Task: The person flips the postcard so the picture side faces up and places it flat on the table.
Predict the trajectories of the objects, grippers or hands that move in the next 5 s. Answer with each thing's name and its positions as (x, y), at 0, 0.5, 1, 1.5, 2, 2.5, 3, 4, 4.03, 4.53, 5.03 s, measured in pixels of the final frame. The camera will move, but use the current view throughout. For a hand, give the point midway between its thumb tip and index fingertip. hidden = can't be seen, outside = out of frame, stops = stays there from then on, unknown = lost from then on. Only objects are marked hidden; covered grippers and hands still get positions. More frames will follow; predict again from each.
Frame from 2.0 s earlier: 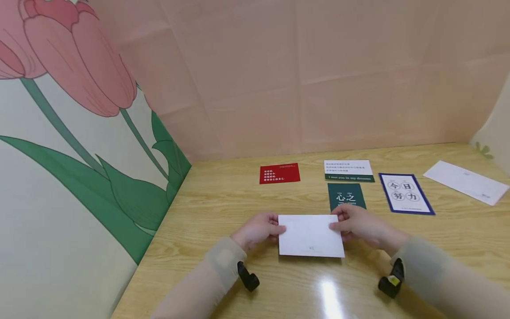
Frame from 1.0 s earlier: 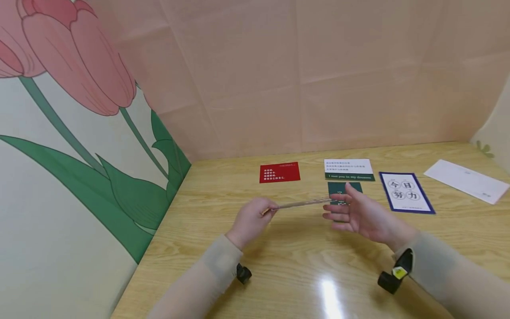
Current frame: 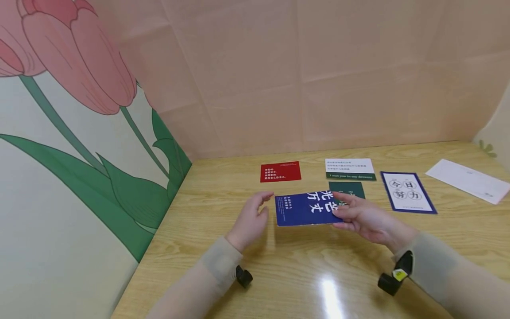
blue postcard with white back: (308, 208) (308, 211) (305, 217) (301, 220) (293, 222) (290, 229) (289, 234) (287, 232) (286, 232) (272, 220) (244, 208)
left hand: (281, 200) (280, 200) (287, 207) (287, 219) (286, 222) (288, 233) (291, 239) (311, 263) (311, 263) (293, 248) (263, 229)
right hand: (345, 201) (344, 203) (340, 207) (336, 199) (322, 194) (310, 201) (306, 207) (302, 219) (303, 221) (329, 223) (377, 206)

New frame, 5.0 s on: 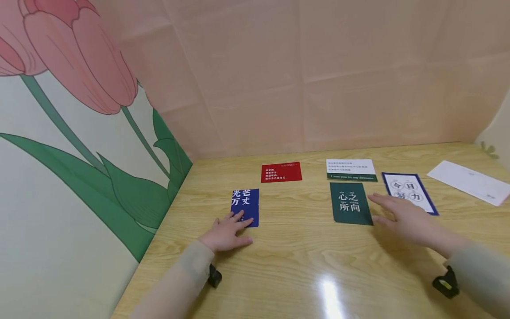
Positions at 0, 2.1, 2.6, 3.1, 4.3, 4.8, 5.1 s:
blue postcard with white back: (245, 208) hidden hidden hidden (227, 194) stops
red postcard with white back: (470, 183) hidden hidden hidden (306, 257) (308, 257) (314, 255)

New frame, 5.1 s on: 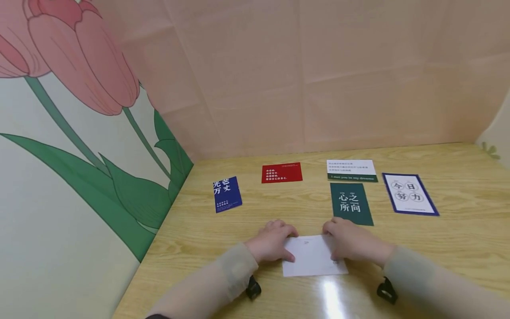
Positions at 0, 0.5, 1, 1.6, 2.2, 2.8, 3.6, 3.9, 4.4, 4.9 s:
red postcard with white back: (314, 255) (316, 254) (316, 253) (313, 238) (313, 214) (310, 216) (312, 216) (308, 217) (291, 209) (285, 203)
left hand: (307, 249) (304, 247) (303, 242) (299, 229) (296, 223) (298, 230) (291, 210) (290, 212) (278, 205) (277, 198)
right hand: (335, 248) (341, 247) (343, 243) (344, 226) (355, 198) (347, 206) (346, 208) (340, 209) (320, 204) (314, 200)

